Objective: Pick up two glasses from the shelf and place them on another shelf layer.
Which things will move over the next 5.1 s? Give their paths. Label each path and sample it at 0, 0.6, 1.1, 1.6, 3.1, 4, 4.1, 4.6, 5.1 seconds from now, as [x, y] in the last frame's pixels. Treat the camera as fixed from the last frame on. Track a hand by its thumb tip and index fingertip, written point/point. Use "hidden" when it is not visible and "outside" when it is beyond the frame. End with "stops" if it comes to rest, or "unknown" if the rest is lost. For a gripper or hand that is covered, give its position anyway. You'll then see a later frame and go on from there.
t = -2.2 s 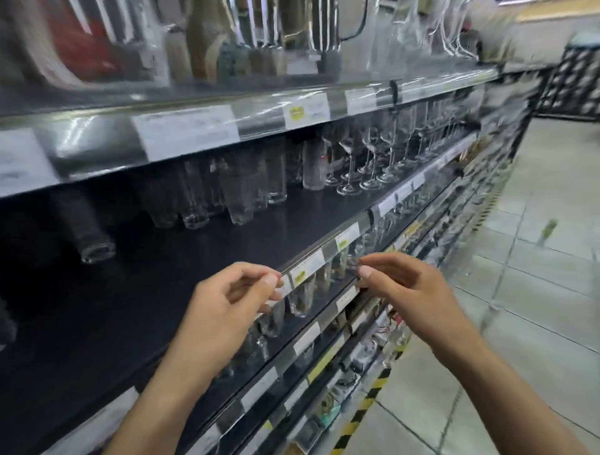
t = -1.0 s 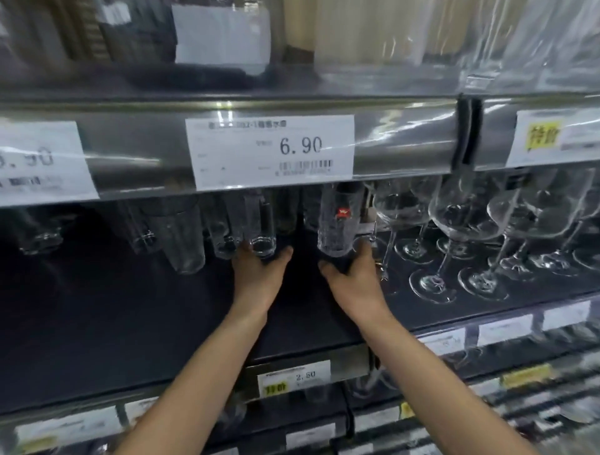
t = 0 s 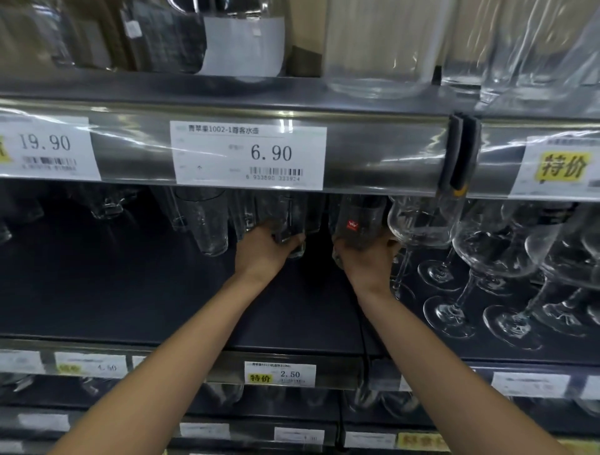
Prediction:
faceted clear glass: [289, 223] [278, 246] [164, 311] outside outside outside outside outside outside
textured glass with red sticker: [356, 228] [339, 248] [277, 275] outside outside outside outside outside outside
left hand: [303, 233]/[283, 228] [297, 248]/[283, 232] [177, 279]/[189, 276] outside outside outside outside outside outside
right hand: [340, 233]/[363, 218] [313, 255]/[335, 233] [255, 273]/[257, 251] outside outside outside outside outside outside

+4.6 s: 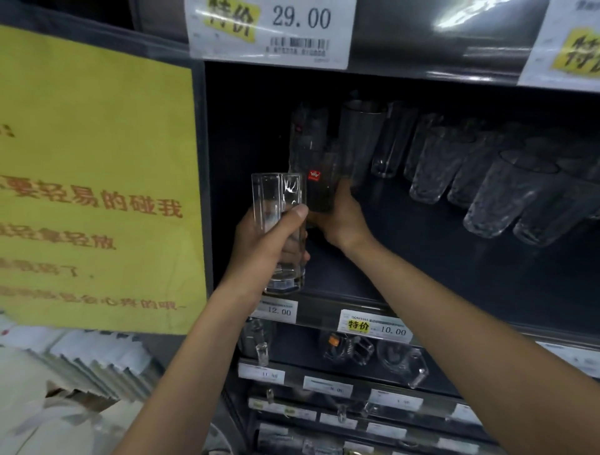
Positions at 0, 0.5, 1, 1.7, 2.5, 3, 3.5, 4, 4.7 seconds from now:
faceted clear glass: [280, 233] [282, 234] [283, 235] [284, 236] [284, 236] [306, 245] [538, 286] outside outside
textured glass with red sticker: [317, 183] [306, 163] [305, 160] [306, 159] [307, 158] [301, 170] stops
left hand: [303, 207]/[301, 206] [307, 209]/[303, 207] [305, 215]/[302, 210] [305, 217]/[300, 208] [305, 218]/[298, 212] [344, 229]/[329, 217] outside/[589, 257] outside outside
right hand: [300, 210]/[323, 184] [288, 193]/[314, 178] [289, 183]/[313, 177] [296, 185]/[313, 178] [292, 189]/[317, 173] [395, 266]/[390, 256] outside outside outside

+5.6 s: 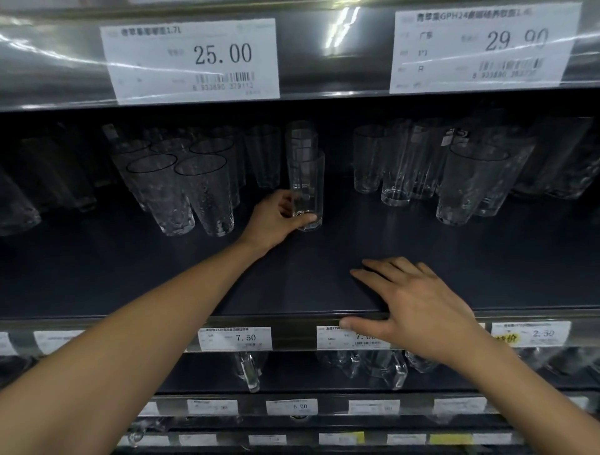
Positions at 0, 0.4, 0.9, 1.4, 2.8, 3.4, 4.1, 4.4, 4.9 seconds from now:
faceted clear glass: [307, 190] [305, 187] [303, 183] [302, 180] [302, 174] stops
gold-rimmed hammered glass: [368, 159] [368, 159] [368, 159] [368, 159] [368, 159] [363, 162] [393, 222] [314, 239] [41, 312]
gold-rimmed hammered glass: [466, 183] [466, 183] [466, 183] [466, 183] [467, 180] [469, 186] [502, 224] [460, 231] [180, 275]
left hand: [314, 217]/[301, 197] [313, 212]/[292, 196] [309, 206]/[293, 193] [305, 203]/[294, 189] [371, 179]/[345, 158] [387, 185]/[356, 176] [423, 238]/[411, 223] [350, 249]/[331, 234] [37, 296]/[114, 289]
right hand: [344, 319]/[350, 266] [342, 317]/[354, 271] [341, 316]/[356, 277] [342, 317]/[354, 272] [434, 198]/[462, 191] [439, 204]/[475, 192] [478, 253]/[466, 237] [482, 229]/[409, 231] [172, 266]/[158, 273]

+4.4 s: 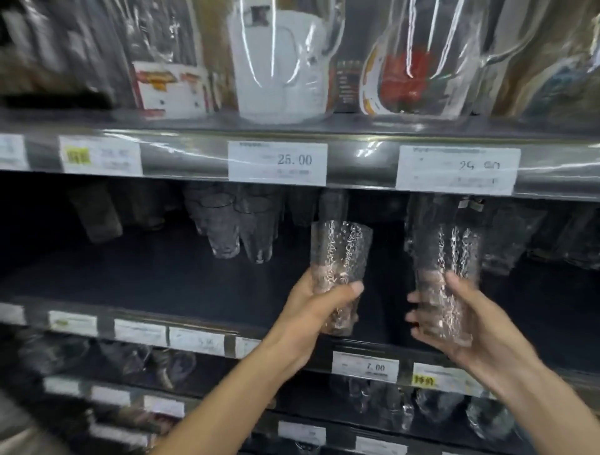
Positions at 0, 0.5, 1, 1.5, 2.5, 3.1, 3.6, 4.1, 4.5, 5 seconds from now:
gold-rimmed hammered glass: [338, 277] [154, 301] [181, 269] [219, 261] [234, 249] stops
gold-rimmed hammered glass: [447, 284] [225, 289] [214, 268] [259, 260] [283, 234] [287, 223] [287, 215] [290, 210] stops
left hand: [365, 288]/[352, 274] [161, 290]/[190, 294] [192, 278]/[203, 261] [232, 282]/[238, 256] [244, 267]/[238, 249] [239, 265]/[240, 249] [245, 268]/[237, 248] stops
right hand: [455, 285]/[413, 280] [248, 282]/[226, 286] [213, 266]/[240, 264] [254, 278]/[280, 258] [277, 258]/[296, 251] [280, 246]/[296, 244] [287, 236]/[299, 239] [291, 234]/[301, 240] stops

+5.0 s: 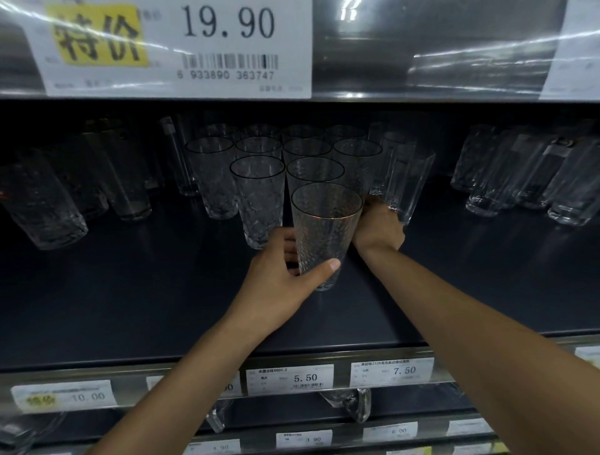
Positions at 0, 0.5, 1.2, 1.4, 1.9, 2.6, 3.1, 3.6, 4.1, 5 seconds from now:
gold-rimmed hammered glass: [325, 235] [325, 236] [325, 236] [327, 238] [375, 238] [368, 204] stops
gold-rimmed hammered glass: [357, 171] [356, 170] [357, 170] [357, 169] [363, 156] [363, 156] [363, 156] [363, 156] [363, 156] hidden
left hand: [335, 261]/[307, 231] [335, 262]/[308, 233] [335, 261]/[308, 232] [336, 265]/[310, 234] [387, 265]/[355, 236] [378, 237]/[350, 222] [378, 232]/[351, 218] [376, 233]/[352, 222] [429, 266]/[427, 274] [533, 194]/[477, 176]
right hand: [352, 204]/[361, 206] [353, 204]/[362, 207] [355, 206]/[364, 208] [354, 207]/[361, 212] [419, 276]/[413, 257] [432, 282]/[415, 252] [433, 282]/[417, 254] [432, 281]/[416, 253] [487, 277]/[474, 264] [588, 205]/outside

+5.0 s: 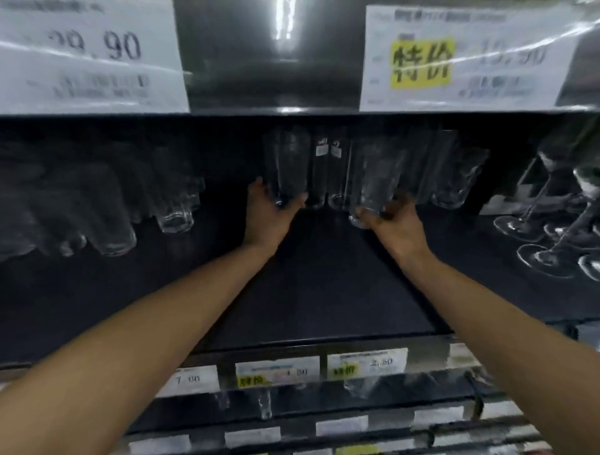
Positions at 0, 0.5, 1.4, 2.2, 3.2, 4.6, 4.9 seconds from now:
tall round clear glass: [292, 174] [293, 178] outside outside outside outside outside
faceted clear glass: [377, 185] [374, 191] outside outside outside [144, 239] [167, 233]
left hand: [306, 196]/[266, 179] [307, 199]/[284, 190] outside unknown
right hand: [355, 208]/[386, 193] [347, 205]/[368, 194] outside unknown

